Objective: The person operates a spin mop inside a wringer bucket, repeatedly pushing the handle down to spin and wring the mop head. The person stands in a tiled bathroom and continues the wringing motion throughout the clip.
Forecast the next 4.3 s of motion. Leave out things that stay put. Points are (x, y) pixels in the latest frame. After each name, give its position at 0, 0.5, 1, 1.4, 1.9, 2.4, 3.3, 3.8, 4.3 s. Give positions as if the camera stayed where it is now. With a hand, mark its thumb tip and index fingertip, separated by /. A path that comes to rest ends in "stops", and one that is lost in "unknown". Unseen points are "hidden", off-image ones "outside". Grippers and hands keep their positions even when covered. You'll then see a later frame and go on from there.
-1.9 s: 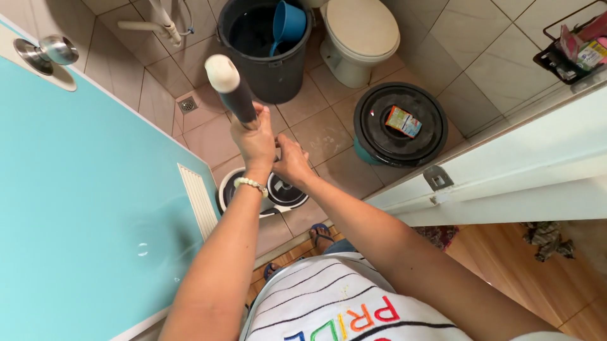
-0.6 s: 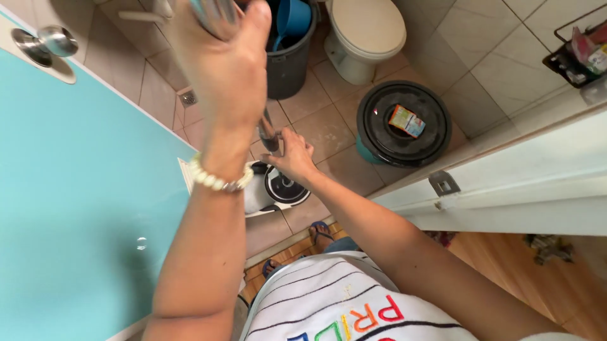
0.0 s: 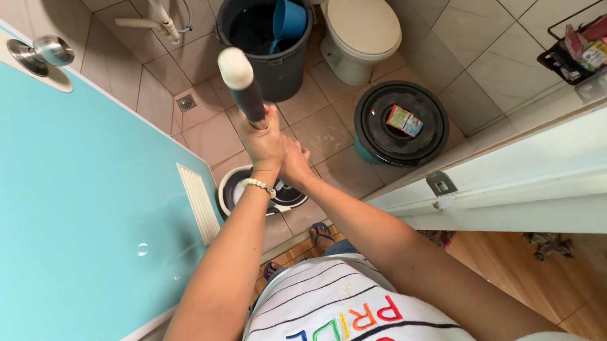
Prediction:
spin mop with metal pole and grey grip: (257, 122) (246, 124) (255, 123) (263, 129) (255, 128) (256, 127) (263, 129) (246, 114) (262, 127)
left hand: (272, 105)/(265, 109) (224, 1)/(211, 26) (271, 104)/(264, 108) (255, 27)/(244, 41) (271, 111)/(264, 116) (241, 19)/(228, 40) (255, 23)/(243, 48) (263, 98)/(256, 103) (256, 22)/(238, 36)

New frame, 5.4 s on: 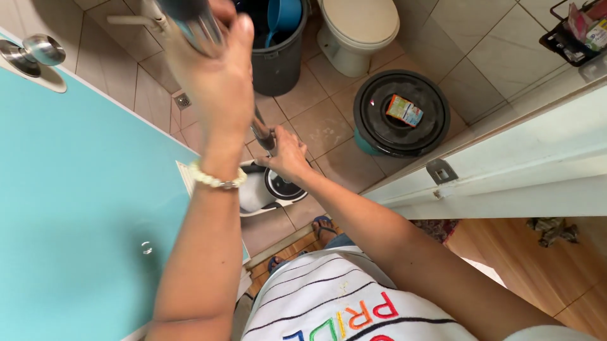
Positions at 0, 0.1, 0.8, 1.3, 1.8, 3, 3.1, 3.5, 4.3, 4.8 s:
spin mop with metal pole and grey grip: (259, 125) (259, 134) (253, 120) (243, 99) (269, 121) (272, 139) (274, 145) (273, 130) (259, 95) (272, 137)
left hand: (242, 15)/(228, 30) (245, 44)/(235, 49) (236, 14)/(215, 23) (263, 84)/(254, 88) (274, 24)/(257, 22) (268, 66)/(259, 71) (266, 83)/(259, 87) (279, 59)/(269, 58) (285, 77)/(277, 78) (267, 45)/(253, 48)

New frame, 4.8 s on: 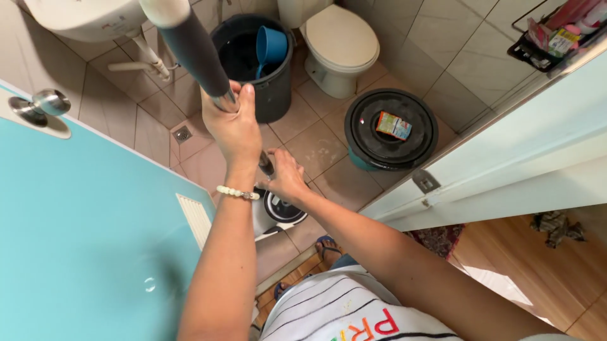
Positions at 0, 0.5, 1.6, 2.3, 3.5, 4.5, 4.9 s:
spin mop with metal pole and grey grip: (264, 161) (264, 129) (251, 149) (243, 141) (238, 148) (241, 147) (227, 137)
left hand: (252, 82)/(239, 85) (287, 116)/(281, 115) (239, 67)/(224, 62) (263, 123)/(256, 123) (217, 72)/(200, 70) (211, 52)/(189, 57) (244, 119)/(236, 123)

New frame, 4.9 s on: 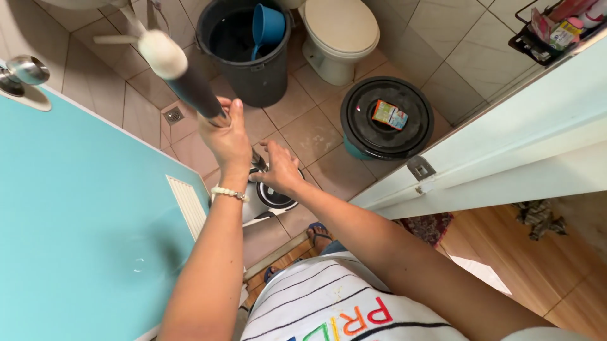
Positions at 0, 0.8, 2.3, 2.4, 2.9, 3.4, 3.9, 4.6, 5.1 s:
spin mop with metal pole and grey grip: (222, 120) (238, 138) (227, 132) (252, 154) (241, 144) (224, 128) (257, 149) (259, 142) (225, 118)
left hand: (240, 102)/(231, 106) (197, 31)/(169, 33) (247, 113)/(240, 114) (242, 98)/(231, 97) (217, 46)/(198, 55) (241, 107)/(234, 109) (242, 55)/(226, 59) (255, 59)/(240, 55) (239, 97)/(231, 103)

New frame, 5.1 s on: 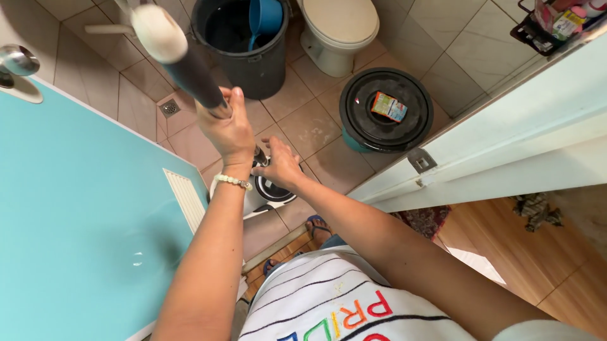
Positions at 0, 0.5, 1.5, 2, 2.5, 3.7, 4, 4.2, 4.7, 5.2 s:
spin mop with metal pole and grey grip: (223, 112) (246, 134) (230, 125) (221, 109) (234, 127) (239, 140) (232, 123) (248, 150) (222, 112) (234, 120)
left hand: (237, 90)/(229, 96) (225, 34)/(196, 29) (198, 6)/(174, 12) (238, 89)/(226, 95) (211, 29)/(188, 26) (209, 51)/(195, 57) (246, 100)/(239, 104) (233, 70)/(222, 68) (232, 88)/(225, 95) (245, 100)/(241, 104)

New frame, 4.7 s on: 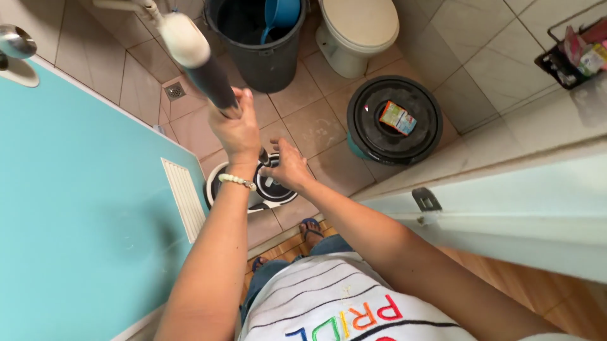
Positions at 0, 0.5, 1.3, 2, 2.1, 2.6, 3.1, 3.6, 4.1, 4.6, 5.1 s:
spin mop with metal pole and grey grip: (233, 113) (245, 122) (257, 120) (255, 131) (254, 124) (256, 103) (249, 123) (255, 132) (257, 144) (257, 113) (257, 142)
left hand: (247, 92)/(240, 98) (259, 104)/(254, 107) (267, 108)/(261, 104) (265, 111)/(258, 108) (268, 106)/(262, 103) (268, 87)/(258, 80) (251, 51)/(239, 58) (266, 112)/(261, 113) (237, 50)/(224, 57) (266, 101)/(259, 95) (255, 27)/(227, 61)
right hand: (261, 174)/(274, 141) (253, 171)/(267, 143) (259, 175)/(280, 144) (258, 177)/(279, 148) (258, 179)/(279, 149) (248, 126)/(254, 120) (234, 113)/(240, 107) (267, 166)/(277, 148) (257, 170)/(270, 144) (261, 173)/(276, 146) (253, 157)/(263, 146)

